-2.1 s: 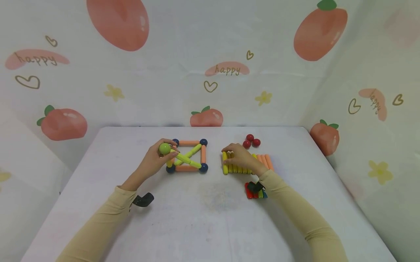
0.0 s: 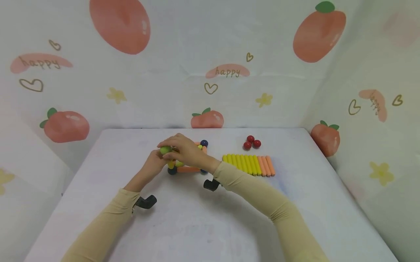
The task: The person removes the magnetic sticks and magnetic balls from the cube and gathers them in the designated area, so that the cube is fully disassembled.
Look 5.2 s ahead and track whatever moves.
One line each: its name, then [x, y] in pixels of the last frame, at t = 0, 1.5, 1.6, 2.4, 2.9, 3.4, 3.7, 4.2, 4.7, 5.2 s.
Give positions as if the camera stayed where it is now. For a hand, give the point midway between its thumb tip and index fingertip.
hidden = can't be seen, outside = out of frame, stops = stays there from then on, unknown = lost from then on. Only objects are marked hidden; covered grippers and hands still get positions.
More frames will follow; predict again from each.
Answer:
green magnetic ball: [165, 151] [271, 137] [270, 137] [266, 139] stops
long lime-green magnetic stick: hidden [181, 157] [182, 157] [182, 156] [181, 157] [181, 157] [181, 157] [180, 158] [189, 149] [216, 140]
right hand: [158, 152] [268, 135] [269, 135] [264, 136] [268, 135] [253, 121] [208, 141] [181, 162] [185, 153] [210, 143]

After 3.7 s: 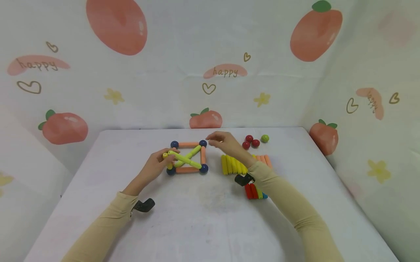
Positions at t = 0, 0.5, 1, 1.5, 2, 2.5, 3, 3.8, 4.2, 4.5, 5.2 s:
long lime-green magnetic stick: [180, 157] [178, 158] [186, 149] [213, 140] [245, 146] [263, 157] [275, 162] [275, 167] stops
right hand: [206, 141] [180, 162] [184, 153] [208, 143] [242, 139] [259, 147] [272, 153] [272, 157] stops

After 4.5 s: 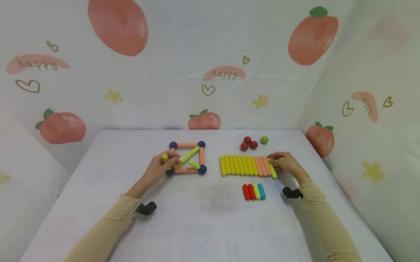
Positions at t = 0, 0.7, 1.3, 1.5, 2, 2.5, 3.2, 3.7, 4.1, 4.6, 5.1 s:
long yellow magnetic stick: [166, 161] [167, 161] [166, 160] [167, 162] [167, 162] [167, 161] [172, 155] [214, 152] [220, 162] stops
left hand: [175, 158] [175, 158] [173, 164] [171, 166] stops
right hand: [268, 160] [268, 158] [244, 149] [222, 149] [170, 154] [161, 159] [166, 153] [208, 146] [215, 155] [213, 157] [213, 158]

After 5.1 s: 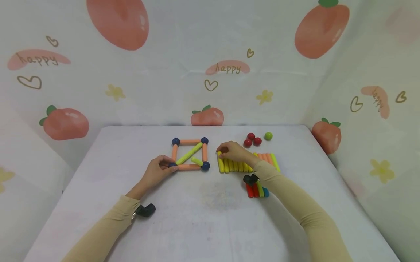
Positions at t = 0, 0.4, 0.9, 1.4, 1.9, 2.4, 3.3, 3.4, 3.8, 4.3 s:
short lime-green magnetic stick: [197, 162] [197, 162] [197, 162] [196, 161] [198, 154] [240, 157] [274, 186] [273, 188] stops
right hand: [216, 155] [214, 154] [191, 161] [190, 162] [194, 155] [237, 157] [270, 182] [269, 184] [266, 185] [264, 185]

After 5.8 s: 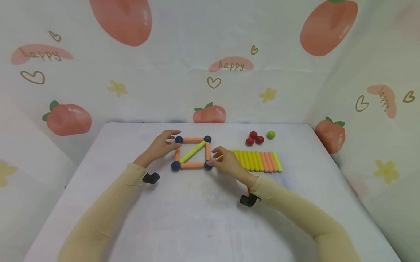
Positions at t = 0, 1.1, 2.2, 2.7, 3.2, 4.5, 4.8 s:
dark blue magnetic ball: [208, 166] [207, 166] [276, 122] [281, 135] stops
dark blue magnetic ball: [176, 166] [176, 166] [176, 166] [176, 166] [176, 166] [181, 171] [186, 174]
magnetic stick-and-ball frame: [193, 152] [193, 152] [193, 152] [193, 152] [193, 152] [187, 152] [184, 155]
left hand: [178, 139] [178, 140] [178, 140] [178, 140] [176, 138] [170, 147] [166, 152]
right hand: [208, 158] [202, 164] [276, 120] [282, 132] [280, 131] [190, 166] [187, 169]

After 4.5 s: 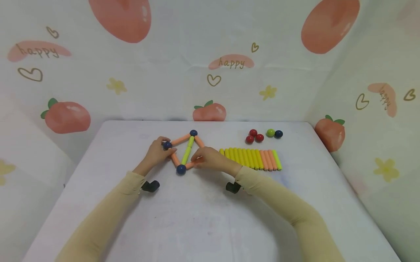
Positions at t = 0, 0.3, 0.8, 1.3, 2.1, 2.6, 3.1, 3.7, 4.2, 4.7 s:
dark blue magnetic ball: [181, 170] [186, 173] [187, 174] [190, 173] [197, 171] [197, 171] [197, 171] [198, 168] [208, 154] [256, 116]
long orange magnetic stick: [194, 164] [195, 163] [195, 165] [207, 158] [216, 156] [218, 159] stops
left hand: [169, 145] [166, 150] [162, 157] [160, 160] [163, 168] stops
right hand: [190, 164] [187, 167] [186, 169] [197, 149] [210, 147] [213, 150] [198, 159] [191, 172] [199, 149] [251, 116]

